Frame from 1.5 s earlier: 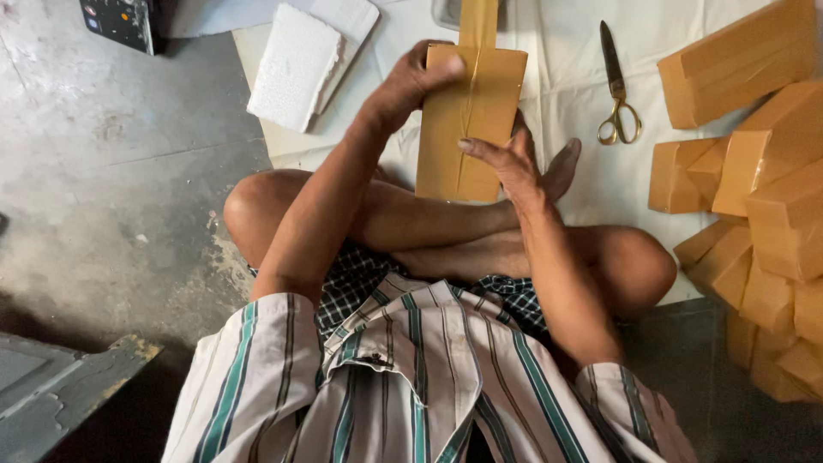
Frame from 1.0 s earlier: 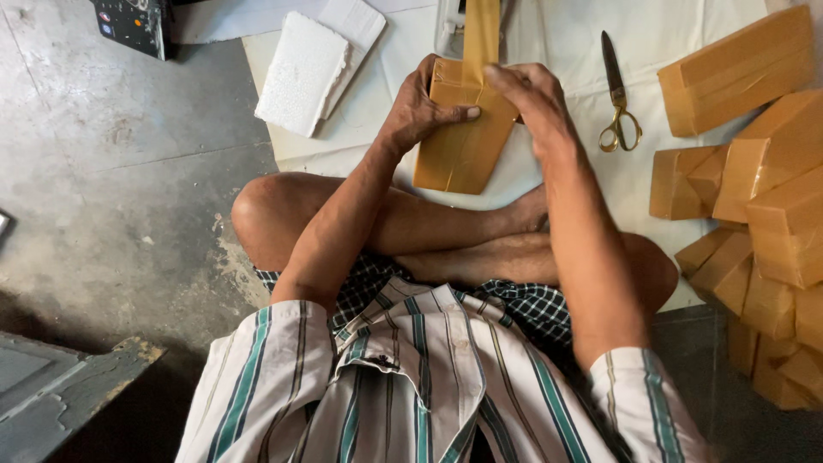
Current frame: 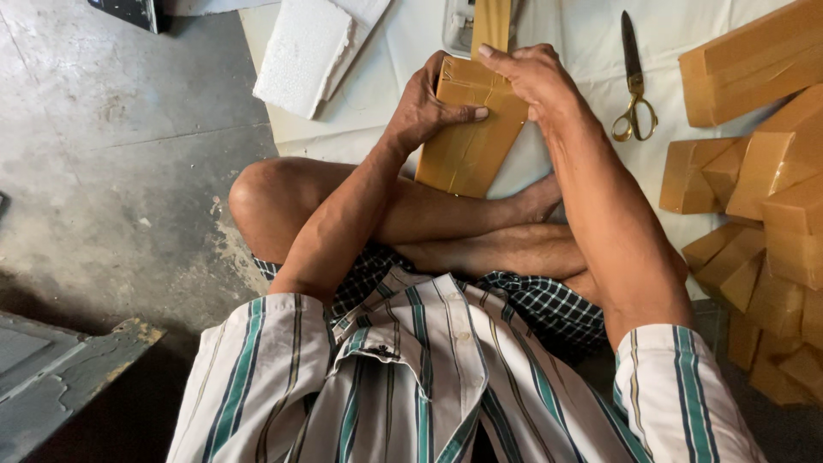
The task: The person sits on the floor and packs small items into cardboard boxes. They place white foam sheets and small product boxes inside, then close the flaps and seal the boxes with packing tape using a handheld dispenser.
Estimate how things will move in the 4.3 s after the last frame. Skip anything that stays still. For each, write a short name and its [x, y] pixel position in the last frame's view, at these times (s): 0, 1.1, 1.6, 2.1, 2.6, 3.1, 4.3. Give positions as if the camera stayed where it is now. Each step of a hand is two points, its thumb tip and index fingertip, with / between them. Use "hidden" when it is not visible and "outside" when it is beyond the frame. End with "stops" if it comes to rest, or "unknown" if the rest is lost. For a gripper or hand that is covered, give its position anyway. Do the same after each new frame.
tape-wrapped brown cardboard box: [471, 129] [475, 130] [481, 139] [475, 149] [480, 158] [484, 161] [473, 174]
left hand: [485, 114]/[469, 75] [409, 29]/[478, 71] [394, 1]/[480, 20] [461, 125]/[463, 104] [474, 178]/[456, 131] [462, 126]/[471, 128] [460, 115]/[433, 121]
right hand: [483, 48]/[491, 73] [487, 132]/[500, 89] [479, 164]/[501, 118] [476, 170]/[504, 127] [572, 146]/[513, 118] [572, 121]/[498, 131] [515, 162]/[488, 140]

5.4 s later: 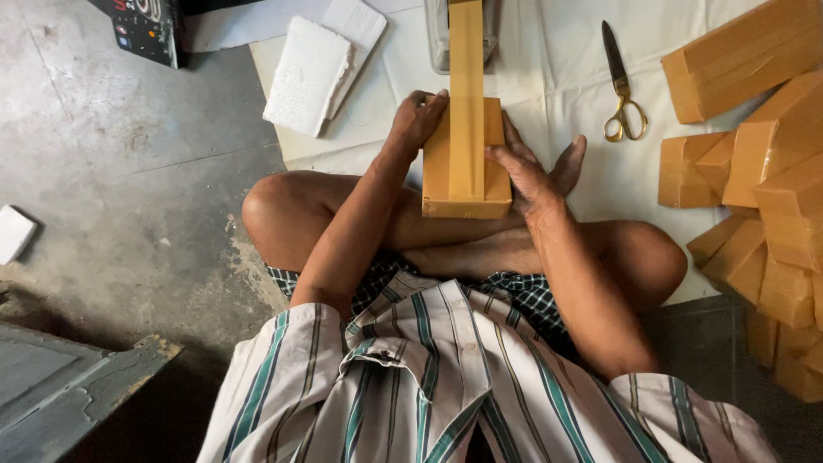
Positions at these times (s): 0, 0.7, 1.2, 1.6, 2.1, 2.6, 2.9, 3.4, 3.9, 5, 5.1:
left hand: [445, 94]/[437, 106] [429, 76]/[442, 91] [424, 74]/[445, 84] [423, 74]/[445, 86] [422, 79]/[443, 87] [421, 78]/[442, 87] [422, 77]/[443, 87] [435, 76]/[441, 82] [446, 83]/[442, 78] [426, 72]/[443, 87] [425, 71]/[441, 89]
right hand: [486, 151]/[494, 110] [560, 127]/[507, 109] [581, 129]/[506, 103] [575, 133]/[509, 101] [583, 133]/[505, 101] [583, 131]/[508, 102] [577, 126]/[510, 100] [585, 131]/[497, 98] [459, 191]/[524, 102] [451, 201]/[521, 103] [449, 180]/[526, 85]

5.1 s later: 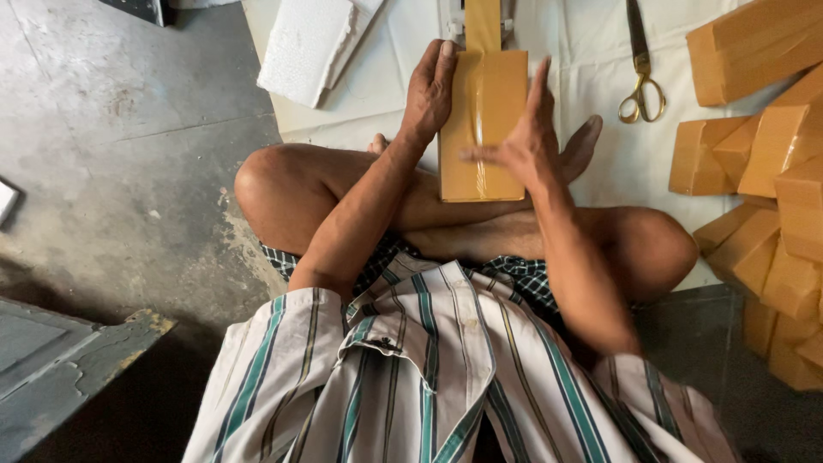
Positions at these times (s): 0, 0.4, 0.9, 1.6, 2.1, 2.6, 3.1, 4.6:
left hand: [448, 44]/[462, 65] [452, 47]/[462, 62] [454, 48]/[458, 67] [456, 45]/[455, 62] [484, 71]/[468, 59] [487, 69]/[470, 61] [490, 68]/[470, 63] [463, 11]/[496, 36]
right hand: [464, 164]/[553, 66] [465, 62]/[574, 11] [483, 139]/[533, 96] [473, 56]/[565, 42] [479, 156]/[542, 94] [472, 199]/[537, 111] [472, 205]/[541, 112] [487, 105]/[495, 83]

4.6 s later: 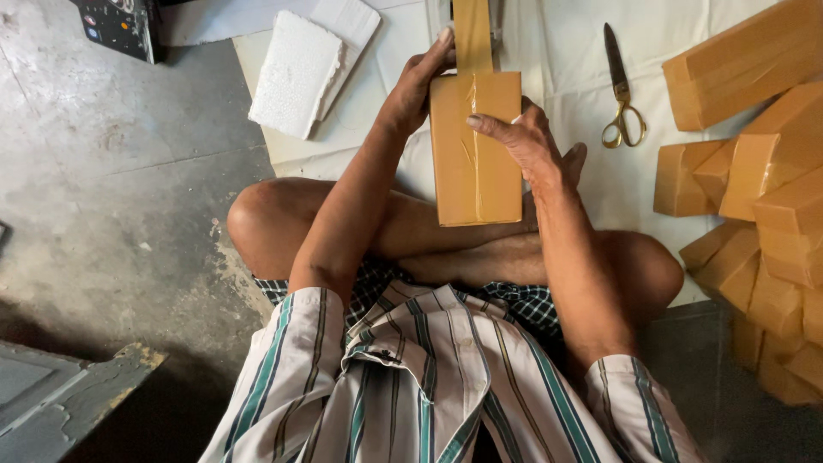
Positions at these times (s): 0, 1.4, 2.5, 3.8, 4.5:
tape-wrapped brown cardboard box: [477, 149] [476, 154] [504, 129] [480, 160] [475, 163]
left hand: [445, 35]/[477, 56] [441, 45]/[462, 64] [459, 77]/[471, 90] [461, 39]/[470, 59] [478, 52]/[466, 76]
right hand: [471, 121]/[478, 101] [511, 114]/[474, 124] [546, 79]/[503, 93] [502, 137]/[491, 129] [496, 144]/[484, 124]

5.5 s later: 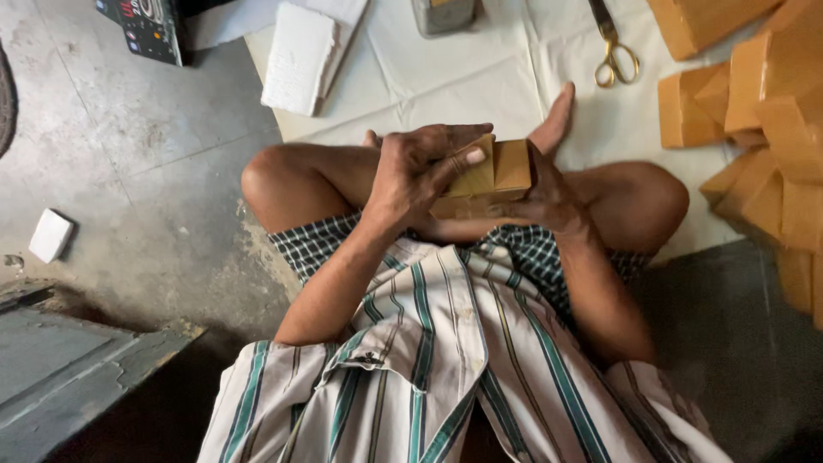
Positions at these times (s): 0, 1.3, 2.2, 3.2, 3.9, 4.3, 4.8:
tape-wrapped brown cardboard box: [486, 177] [481, 206] [487, 206] [500, 159] [496, 173] [497, 178] [474, 177]
left hand: [482, 149]/[484, 126] [461, 155]/[445, 147] [480, 235]/[475, 177] [392, 149]/[410, 138] [452, 187]/[405, 123] [427, 155]/[421, 151] [414, 158]/[406, 145]
right hand: [494, 209]/[493, 149] [533, 176]/[514, 182] [533, 208]/[497, 186] [568, 166]/[557, 148] [568, 174]/[541, 160] [573, 185]/[555, 167] [533, 195]/[545, 185]

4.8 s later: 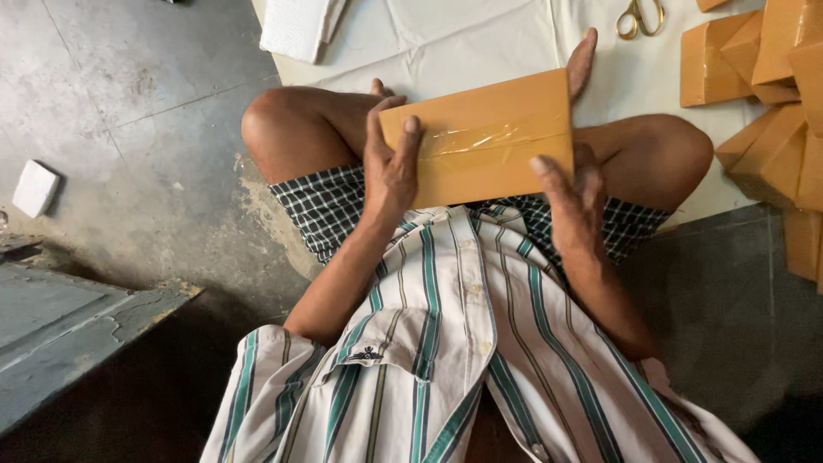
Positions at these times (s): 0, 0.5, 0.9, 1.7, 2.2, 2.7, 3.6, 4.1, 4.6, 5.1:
tape-wrapped brown cardboard box: [478, 139] [467, 144] [478, 142] [466, 119] [464, 76] [469, 60] [466, 161] stops
left hand: [413, 117]/[404, 102] [408, 137]/[393, 126] [432, 137]/[410, 119] [379, 101]/[410, 75] [421, 68]/[444, 63] [439, 102]/[435, 74] [461, 125]/[457, 98] [428, 6]/outside outside outside
right hand: [542, 160]/[556, 148] [483, 144]/[556, 75] [473, 136]/[561, 65] [473, 167]/[506, 109] [508, 169]/[543, 80] [494, 143]/[534, 91] [477, 113]/[473, 101] outside outside outside

